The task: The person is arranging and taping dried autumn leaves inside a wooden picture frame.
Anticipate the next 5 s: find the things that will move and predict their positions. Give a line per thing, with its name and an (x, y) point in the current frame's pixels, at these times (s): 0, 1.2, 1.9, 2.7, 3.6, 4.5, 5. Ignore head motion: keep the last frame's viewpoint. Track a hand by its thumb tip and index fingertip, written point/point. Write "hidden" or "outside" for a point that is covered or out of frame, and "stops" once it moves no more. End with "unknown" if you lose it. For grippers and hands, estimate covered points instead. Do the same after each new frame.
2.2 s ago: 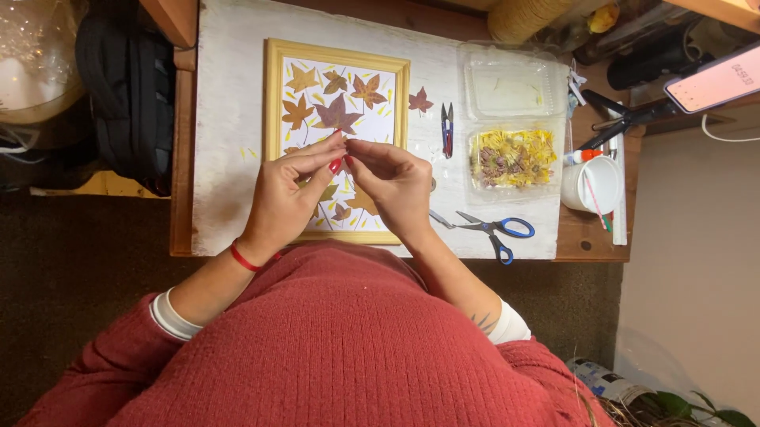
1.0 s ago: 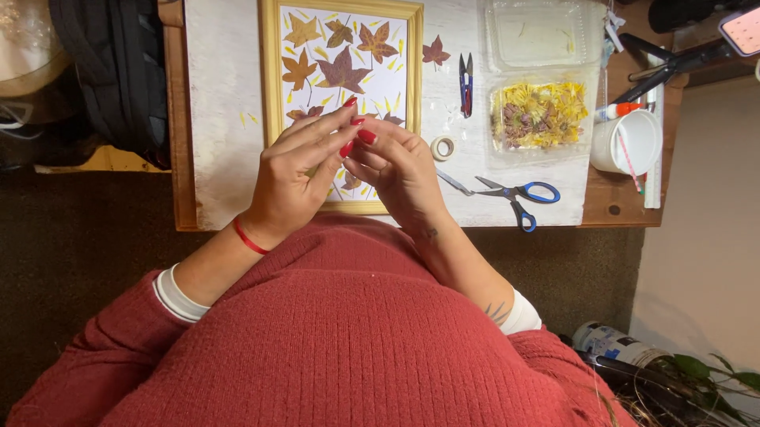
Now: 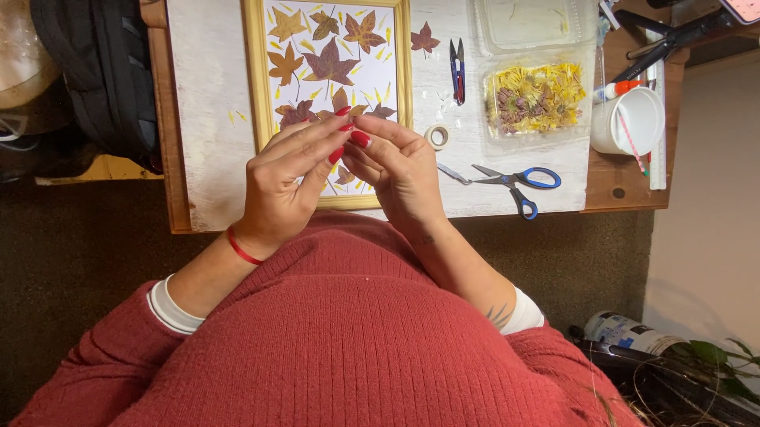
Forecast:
metal tweezers: (452, 174) (452, 174) (452, 174) (452, 174) (452, 174) (445, 166) (459, 155)
left hand: (337, 152)/(348, 127) (338, 151)/(349, 127) (336, 151)/(349, 127) (335, 148)/(347, 124) (337, 149)/(349, 126) (332, 155)/(347, 124) (317, 157)/(336, 122)
right hand: (369, 137)/(360, 121) (369, 138)/(358, 122) (369, 137)/(358, 121) (368, 136)/(357, 119) (367, 142)/(363, 127) (451, 173)/(456, 163) (464, 163)/(469, 160)

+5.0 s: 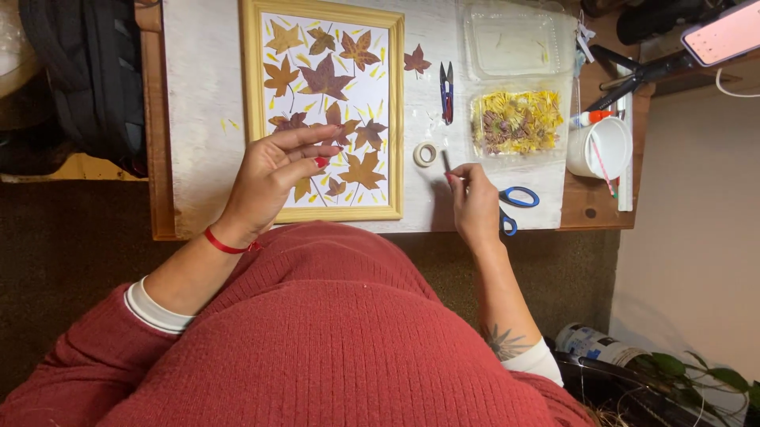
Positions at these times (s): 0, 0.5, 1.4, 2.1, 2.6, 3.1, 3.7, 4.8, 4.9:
metal tweezers: (449, 170) (433, 127) (382, 130) (377, 124) (415, 66) (400, 44) (385, 35) stops
small piece of tape: (340, 146) (343, 145) (348, 141) (347, 150) (385, 99) hidden hidden hidden hidden
left hand: (314, 166)/(334, 133) (318, 168)/(337, 135) (321, 171)/(342, 137) (320, 177)/(341, 147) (309, 153)/(318, 130) (328, 135)/(329, 131) (346, 120)/(353, 102) (360, 120)/(360, 92) (360, 121)/(359, 92)
right hand: (453, 177)/(457, 174) (423, 141)/(442, 111) (363, 134)/(367, 133) (368, 130)/(366, 133) (405, 73)/(401, 82) (388, 56)/(386, 64) (372, 51)/(378, 66) stops

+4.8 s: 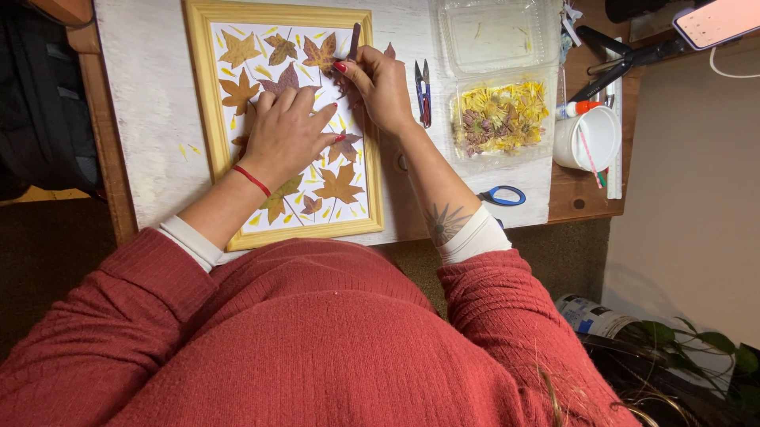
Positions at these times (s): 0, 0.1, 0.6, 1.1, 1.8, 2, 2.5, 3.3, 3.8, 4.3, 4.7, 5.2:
metal tweezers: (353, 51) (352, 51) (376, 43) (432, 15) (418, 14) (430, 13) (387, 62) (380, 71) stops
small reddish-brown dried leaf: (389, 52) (389, 52) (389, 52) (389, 52) (388, 65) (397, 63) (343, 93) (337, 101) stops
left hand: (336, 138)/(333, 108) (336, 139)/(333, 108) (334, 143)/(331, 111) (341, 140)/(341, 108) (327, 138)/(323, 106) (307, 135)/(302, 102) (298, 139)/(296, 107) (314, 146)/(316, 122) (342, 154)/(338, 109) stops
right hand: (341, 62)/(350, 75) (341, 63)/(350, 75) (366, 49)/(366, 56) (426, 18)/(431, 16) (414, 28)/(414, 26) (427, 25)/(429, 24) (379, 66)/(379, 76) (373, 77)/(370, 80) stops

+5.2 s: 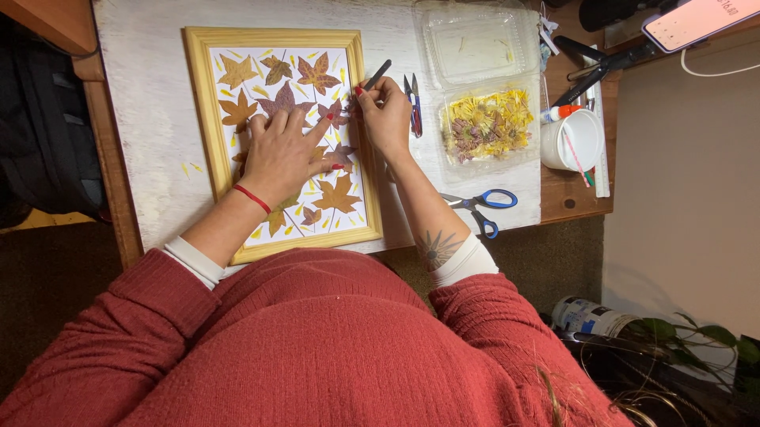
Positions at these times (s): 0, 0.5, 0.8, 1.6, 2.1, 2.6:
metal tweezers: (369, 83) (390, 80) (353, 118) (337, 132) (329, 130) (405, 114)
left hand: (336, 164)/(329, 119) (337, 166)/(329, 122) (335, 167)/(328, 121) (300, 164)/(273, 107) (270, 168)/(245, 114) (154, 144)/(153, 122)
right hand: (363, 92)/(365, 93) (383, 84)/(380, 92) (361, 123)/(360, 120) (342, 147)/(340, 122) (335, 147)/(332, 122) (414, 111)/(398, 103)

